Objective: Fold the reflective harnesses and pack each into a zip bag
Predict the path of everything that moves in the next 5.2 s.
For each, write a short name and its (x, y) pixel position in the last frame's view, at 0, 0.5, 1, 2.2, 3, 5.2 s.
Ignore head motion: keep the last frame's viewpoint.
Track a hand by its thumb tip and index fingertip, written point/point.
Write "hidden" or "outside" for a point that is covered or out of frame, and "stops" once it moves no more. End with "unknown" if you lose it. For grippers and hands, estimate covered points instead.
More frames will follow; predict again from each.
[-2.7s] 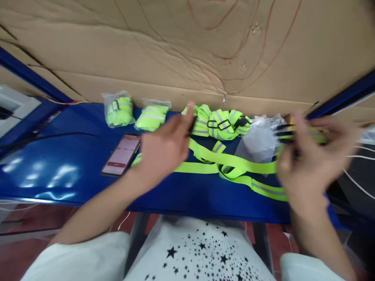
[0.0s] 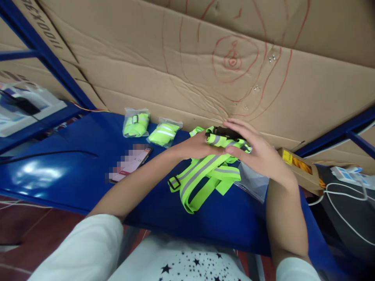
neon yellow reflective harness: (212, 162) (215, 161) (225, 156) (222, 152) (216, 150) (213, 114)
left hand: (229, 152)/(236, 136) (235, 155)/(233, 142) (242, 157)/(248, 157) (232, 141)/(238, 142) (218, 132)/(228, 125) (200, 91)/(210, 80)
right hand: (225, 149)/(222, 124) (229, 141)/(231, 129) (245, 132)/(242, 121) (234, 140)/(230, 119) unknown

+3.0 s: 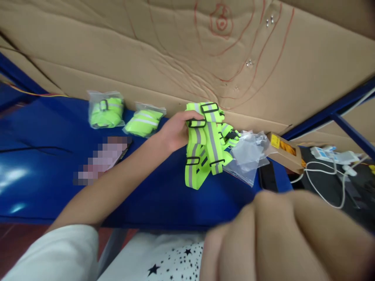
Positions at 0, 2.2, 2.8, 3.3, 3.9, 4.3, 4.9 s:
neon yellow reflective harness: (205, 139) (200, 96) (174, 73) (159, 71) (233, 130) (227, 131) (239, 129)
left hand: (206, 118)/(218, 110) (181, 63)/(193, 47) (156, 27)/(174, 2) (135, 20)/outside (232, 140)/(250, 92) (235, 136)/(242, 94) (245, 146)/(250, 139)

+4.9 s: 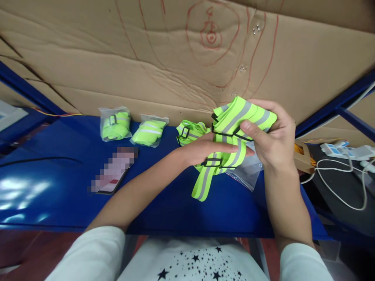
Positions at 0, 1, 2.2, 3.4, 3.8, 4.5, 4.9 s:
neon yellow reflective harness: (234, 133) (224, 140) (234, 133) (236, 136) (237, 133) (216, 137) (223, 139)
left hand: (241, 149)/(247, 141) (225, 146)/(231, 111) (233, 154)/(247, 151) (225, 163)/(234, 160) (226, 164)/(232, 158) (218, 119)/(228, 119) (219, 152)/(234, 138)
right hand: (238, 124)/(242, 105) (239, 140)/(233, 108) (242, 116)/(241, 110) (248, 120)/(245, 115) (245, 120)/(246, 112) (224, 138)/(215, 116) (233, 135)/(230, 107)

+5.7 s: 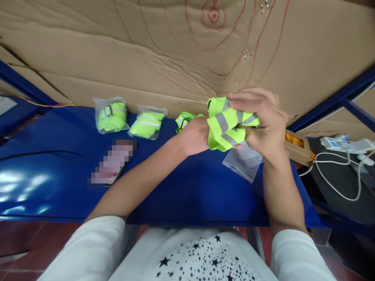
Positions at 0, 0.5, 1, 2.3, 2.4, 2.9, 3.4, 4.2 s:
neon yellow reflective harness: (227, 123) (223, 117) (228, 108) (206, 168) (211, 179) (209, 172) (209, 174) (209, 164)
clear zip bag: (243, 162) (243, 162) (243, 162) (237, 143) (223, 138) (220, 143) (215, 152) (232, 142)
left hand: (229, 118)/(238, 113) (232, 132)/(233, 119) (220, 110)/(223, 104) (212, 174)/(214, 159) (215, 185)/(216, 168) (218, 181)/(212, 163) (214, 166)/(216, 163) (212, 166)/(205, 155)
right hand: (239, 118)/(230, 109) (240, 122)/(242, 98) (229, 117)/(228, 94) (235, 160)/(234, 157) (230, 159)/(228, 158) (225, 168)/(223, 157) (222, 163)/(222, 159) (233, 170)/(231, 155)

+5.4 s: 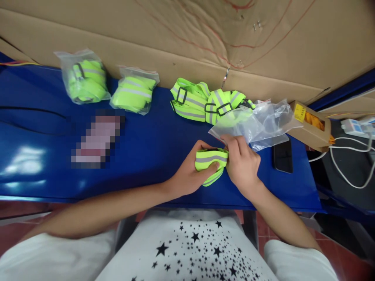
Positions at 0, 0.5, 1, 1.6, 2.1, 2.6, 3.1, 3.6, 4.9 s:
neon yellow reflective harness: (211, 165) (209, 164) (214, 176) (213, 172) (210, 170) (209, 168) (214, 175) (207, 170) (208, 158)
clear zip bag: (236, 127) (231, 165) (221, 143) (237, 138) (234, 143) (234, 143) (224, 140) (230, 125) (253, 149)
left hand: (223, 162)/(212, 153) (219, 164)/(217, 145) (221, 185)/(234, 157) (220, 178)/(226, 152) (220, 172)/(222, 151) (220, 173)/(221, 159) (221, 183)/(229, 156) (218, 171)/(219, 164) (217, 183)/(213, 145)
right hand: (232, 146)/(221, 138) (227, 159)/(218, 148) (223, 159)/(223, 152) (231, 150)/(235, 140) (221, 154)/(221, 148) (224, 167)/(218, 160) (223, 156)/(220, 155) (224, 158)/(212, 153) (217, 162)/(212, 159)

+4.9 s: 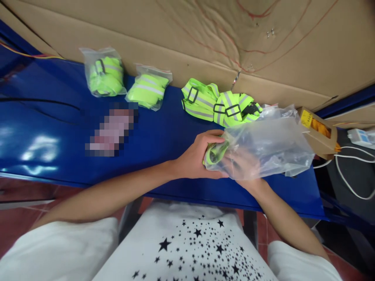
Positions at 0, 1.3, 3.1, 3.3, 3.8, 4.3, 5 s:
neon yellow reflective harness: (216, 154) (220, 140) (244, 132) (238, 134) (217, 150) (218, 159) (215, 151)
clear zip bag: (261, 148) (237, 100) (196, 93) (214, 108) (186, 128) (190, 132) (178, 132)
left hand: (223, 179)/(222, 141) (224, 137)/(221, 129) unknown
right hand: (223, 160)/(219, 156) (225, 142)/(226, 134) (256, 136)/(255, 119) (239, 145)/(240, 129) (210, 161)/(204, 158) (204, 167)/(208, 159) (206, 165)/(208, 153)

